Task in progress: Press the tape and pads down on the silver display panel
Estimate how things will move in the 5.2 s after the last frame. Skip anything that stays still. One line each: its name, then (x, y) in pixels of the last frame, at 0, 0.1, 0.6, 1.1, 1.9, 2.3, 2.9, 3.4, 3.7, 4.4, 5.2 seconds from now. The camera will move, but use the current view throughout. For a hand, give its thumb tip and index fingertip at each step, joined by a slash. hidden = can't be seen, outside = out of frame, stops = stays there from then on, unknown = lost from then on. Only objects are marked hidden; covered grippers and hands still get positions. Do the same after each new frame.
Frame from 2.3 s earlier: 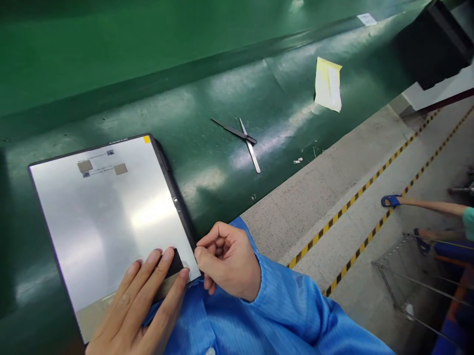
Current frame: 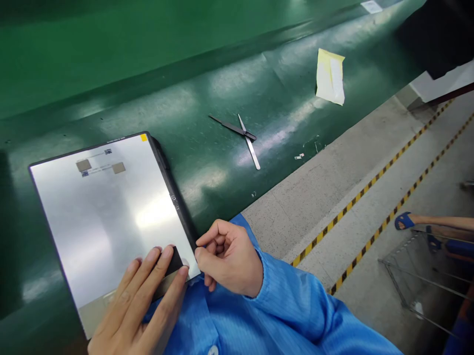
stack of silver display panels with short orange connector: (114, 227) (113, 228) (115, 228) (114, 228) (114, 227) (114, 228) (114, 227) (114, 228) (118, 229) (125, 230) (110, 227)
right hand: (192, 259)/(198, 247) (192, 257)/(198, 246) (192, 257)/(199, 245) (191, 256)/(199, 246) (190, 252)/(199, 245) (191, 256)/(199, 245) (189, 253)/(199, 245) (189, 253)/(199, 246) (205, 231)/(206, 234) (203, 231)/(200, 234) (128, 198)/(145, 144)

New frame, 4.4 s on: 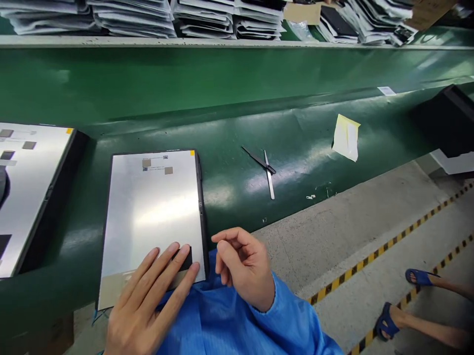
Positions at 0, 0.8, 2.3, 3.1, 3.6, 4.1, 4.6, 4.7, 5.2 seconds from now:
stack of silver display panels with short orange connector: (153, 222) (146, 216) stops
right hand: (218, 240)/(212, 243) (167, 196)/(191, 158) (168, 201)/(196, 162) stops

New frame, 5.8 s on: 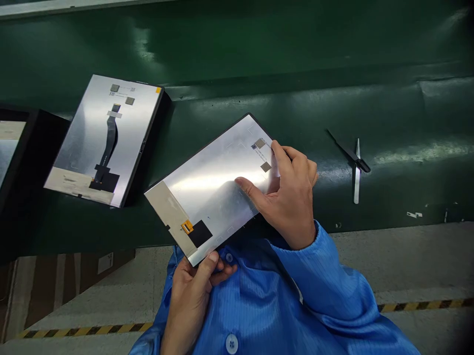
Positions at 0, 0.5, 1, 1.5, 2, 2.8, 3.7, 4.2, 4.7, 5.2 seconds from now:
left hand: (217, 250)/(214, 259) (216, 252)/(214, 263) (215, 252)/(214, 260) (217, 250)/(216, 262) (214, 252)/(213, 263) (210, 254)/(212, 253) (226, 261)/(223, 256) (220, 249)/(221, 251) (200, 262)/(208, 264) (216, 260)/(219, 265)

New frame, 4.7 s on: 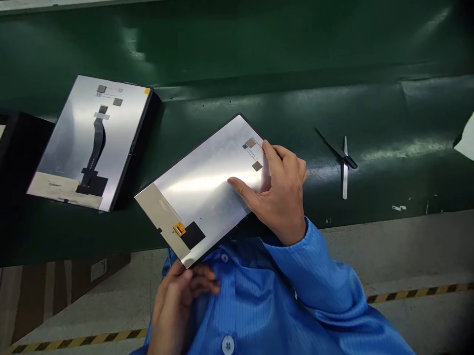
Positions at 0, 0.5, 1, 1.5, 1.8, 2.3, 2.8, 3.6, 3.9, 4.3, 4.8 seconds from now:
left hand: (194, 263)/(203, 265) (210, 260)/(214, 265) (195, 262)/(199, 265) (207, 265)/(208, 264) (205, 255)/(207, 256) (205, 253)/(206, 257) (210, 248)/(210, 257) (207, 251)/(207, 258) (209, 250)/(210, 257) (205, 253)/(206, 262) (208, 251)/(208, 261)

